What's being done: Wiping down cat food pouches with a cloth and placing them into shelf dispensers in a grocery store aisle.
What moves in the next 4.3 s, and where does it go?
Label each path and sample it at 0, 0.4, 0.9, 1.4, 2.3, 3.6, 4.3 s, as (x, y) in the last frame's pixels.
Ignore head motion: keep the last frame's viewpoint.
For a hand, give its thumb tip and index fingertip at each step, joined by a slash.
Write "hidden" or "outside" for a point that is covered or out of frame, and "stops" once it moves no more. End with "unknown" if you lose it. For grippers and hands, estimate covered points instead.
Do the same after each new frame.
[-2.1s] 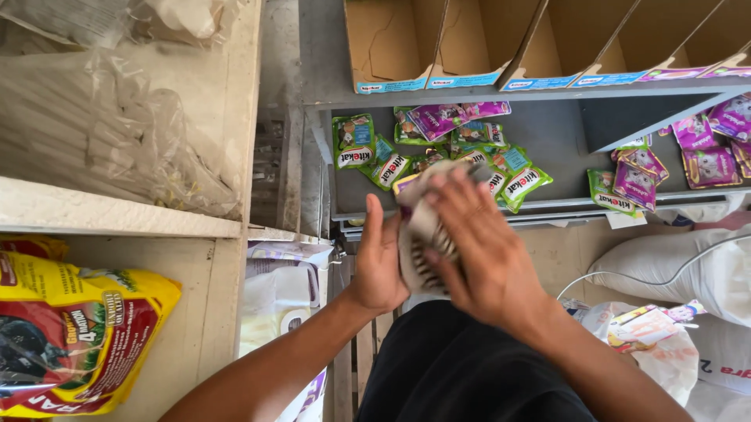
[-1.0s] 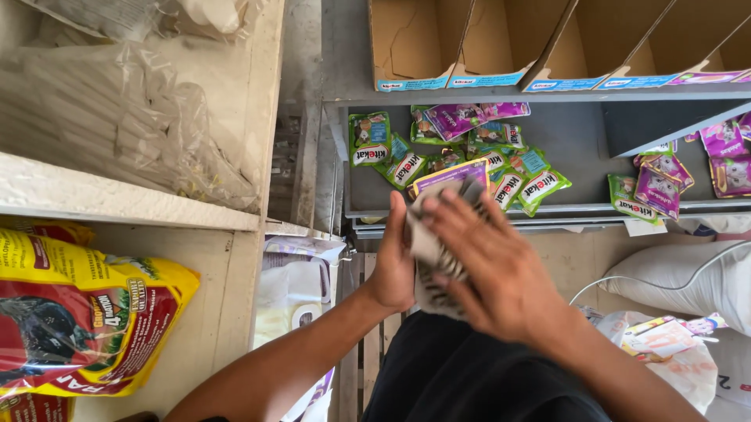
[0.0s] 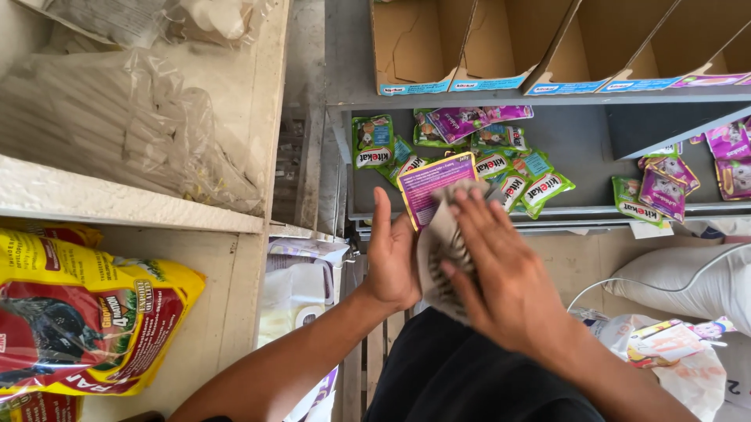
grey striped cloth: (448, 252) (451, 263) (448, 241) (448, 237) (452, 265) (455, 246) (432, 240)
left hand: (376, 194)/(458, 188) (387, 196)/(466, 195) (397, 196)/(466, 188) (385, 191)/(465, 189) (384, 194)/(463, 200) (375, 192)/(457, 191) (369, 186)/(447, 179)
right hand: (450, 269)/(453, 211) (452, 276)/(450, 211) (445, 273)/(434, 214) (450, 270)/(441, 213) (449, 285)/(447, 220) (450, 277)/(453, 215) (432, 279)/(425, 222)

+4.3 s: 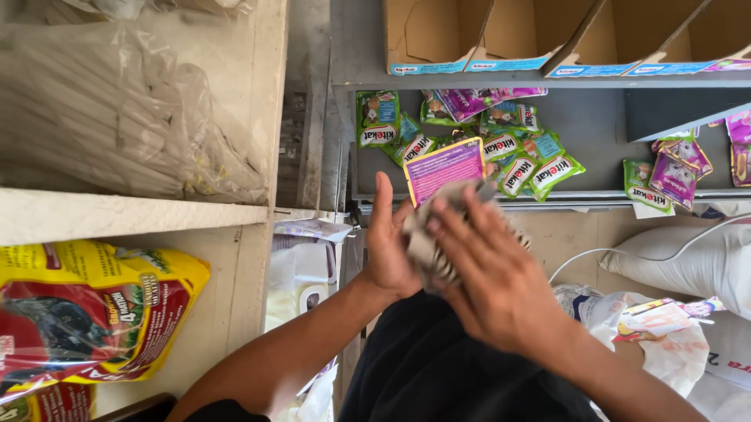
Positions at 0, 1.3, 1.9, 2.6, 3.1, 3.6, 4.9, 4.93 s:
grey striped cloth: (441, 240) (605, 283) (617, 317) (564, 189) (479, 168) (669, 150) outside outside
purple Whiskas pouch: (446, 183) (550, 193) (525, 230) (493, 158) (559, 127) (632, 93) outside outside
left hand: (377, 181)/(458, 176) (479, 228)/(563, 181) (503, 266)/(520, 230) (438, 171)/(509, 123) (413, 167)/(475, 130) (665, 69)/(642, 9) outside outside
right hand: (440, 278)/(435, 222) (611, 323)/(587, 268) (621, 340)/(600, 293) (565, 230)/(557, 176) (473, 203)/(463, 139) (631, 155)/(631, 131) outside outside

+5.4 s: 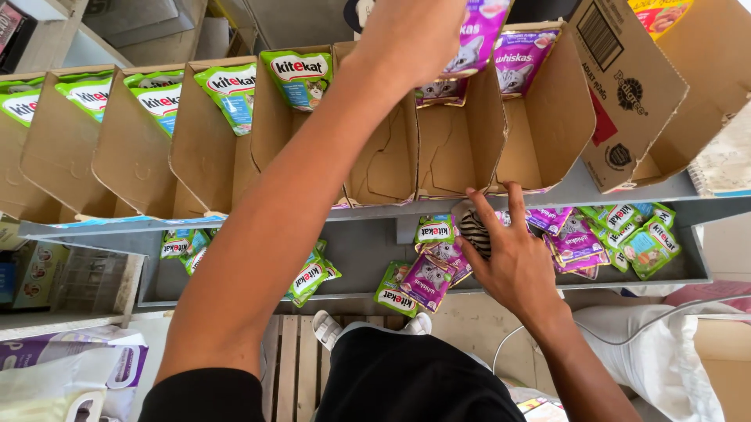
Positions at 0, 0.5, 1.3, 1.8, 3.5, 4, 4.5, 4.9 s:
grey striped cloth: (473, 229) (472, 230) (472, 231) (474, 230) (329, 334) (326, 354) (405, 357) (472, 373)
purple Whiskas pouch: (472, 33) (452, 78) (451, 78) (450, 78) hidden hidden hidden hidden
left hand: (445, 24)/(454, 16) (436, 45)/(446, 48) unknown
right hand: (463, 238)/(473, 190) (459, 240)/(469, 192) (457, 240)/(468, 193) (461, 235)/(473, 190) (324, 327)/(355, 300) (326, 338)/(339, 311) (417, 344)/(411, 316) (478, 347)/(470, 322)

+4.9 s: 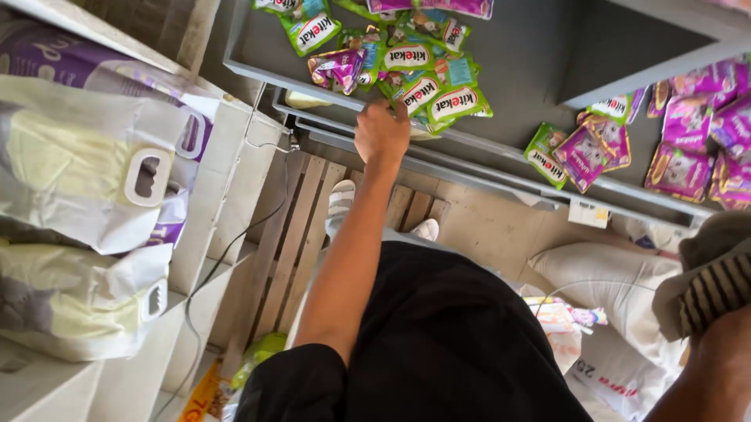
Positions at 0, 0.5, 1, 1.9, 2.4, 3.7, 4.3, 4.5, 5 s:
grey striped cloth: (708, 281) (708, 270) (519, 214) (332, 147) (74, 233) (197, 216) (198, 37) (173, 52) (153, 48)
green Kitekat Junior pouch: (413, 93) (417, 109) (418, 149) outside outside (100, 212) outside outside outside
left hand: (399, 106)/(390, 111) (408, 122)/(399, 117) (412, 128)/(417, 128) (67, 64)/outside (27, 221)/(111, 156) (115, 212)/(241, 131) outside outside outside
right hand: outside/(727, 230) (734, 255)/(737, 239) (555, 200)/(537, 195) (348, 126)/(344, 105) (102, 307)/(58, 199) (193, 230)/(154, 152) (189, 42)/outside (157, 115)/(136, 24) (137, 83)/(138, 2)

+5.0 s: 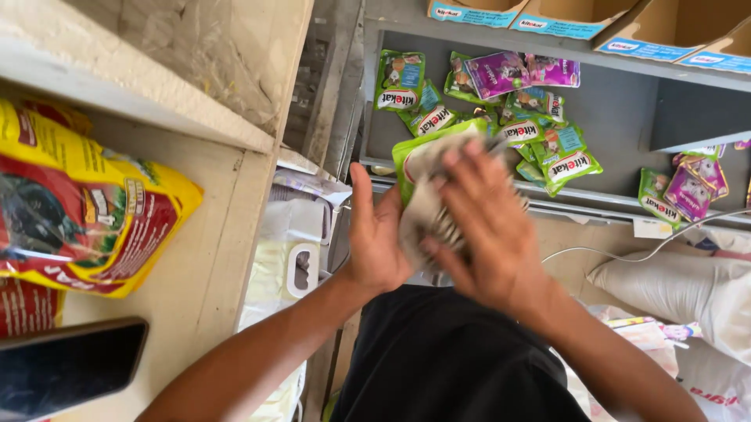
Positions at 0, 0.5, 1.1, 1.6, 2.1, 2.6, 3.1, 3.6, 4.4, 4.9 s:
grey striped cloth: (444, 213) (457, 216) (456, 229) (471, 231) (471, 234) (466, 253) (461, 257) (456, 248) (453, 249) (468, 246)
green Kitekat Junior pouch: (434, 164) (438, 182) (439, 185) (449, 193) (449, 200) (461, 193) (471, 195) (486, 194) (466, 194) (453, 198)
left hand: (352, 173)/(444, 162) (384, 192)/(471, 188) (370, 186)/(462, 188) (377, 186)/(478, 190) (383, 186)/(482, 191) (389, 191)/(478, 203) (393, 195)/(467, 213) (400, 198)/(475, 199) (392, 183)/(479, 197) (397, 183)/(483, 181)
right hand: (421, 238)/(437, 184) (440, 236)/(459, 173) (439, 249)/(459, 184) (459, 249)/(483, 192) (459, 250)/(487, 189) (453, 265)/(478, 202) (436, 288)/(449, 227) (432, 283)/(438, 222) (442, 274)/(463, 214) (458, 258)/(482, 204)

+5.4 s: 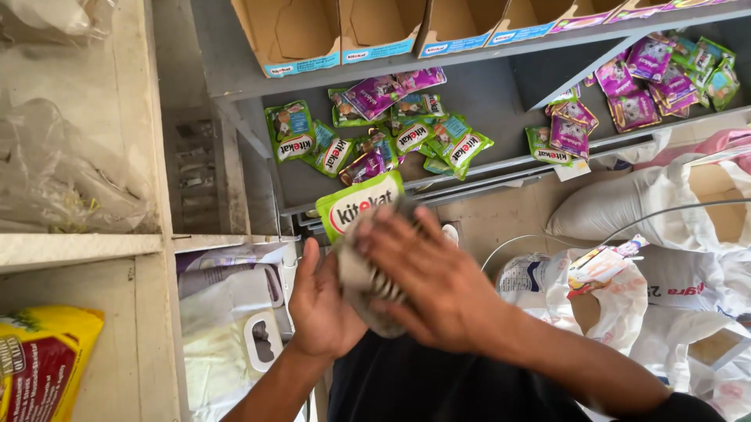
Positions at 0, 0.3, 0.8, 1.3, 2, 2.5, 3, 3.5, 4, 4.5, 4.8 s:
grey striped cloth: (381, 270) (383, 272) (399, 265) (574, 205) outside outside outside outside (470, 170) (369, 202) (355, 203)
green Kitekat Junior pouch: (361, 217) (363, 216) (374, 235) (556, 153) outside outside outside (735, 130) (434, 124) (353, 134) (357, 143)
left hand: (310, 244)/(372, 225) (314, 247)/(376, 224) (320, 253)/(396, 231) (485, 160)/(563, 171) outside outside outside (684, 128)/outside (368, 137)/(450, 124) (299, 145)/(371, 113) (293, 163)/(379, 143)
right hand: (376, 304)/(363, 240) (377, 299)/(367, 237) (394, 299)/(394, 236) (550, 235)/(578, 169) outside outside outside (746, 174)/outside (461, 195)/(458, 133) (367, 252)/(344, 196) (356, 250)/(336, 191)

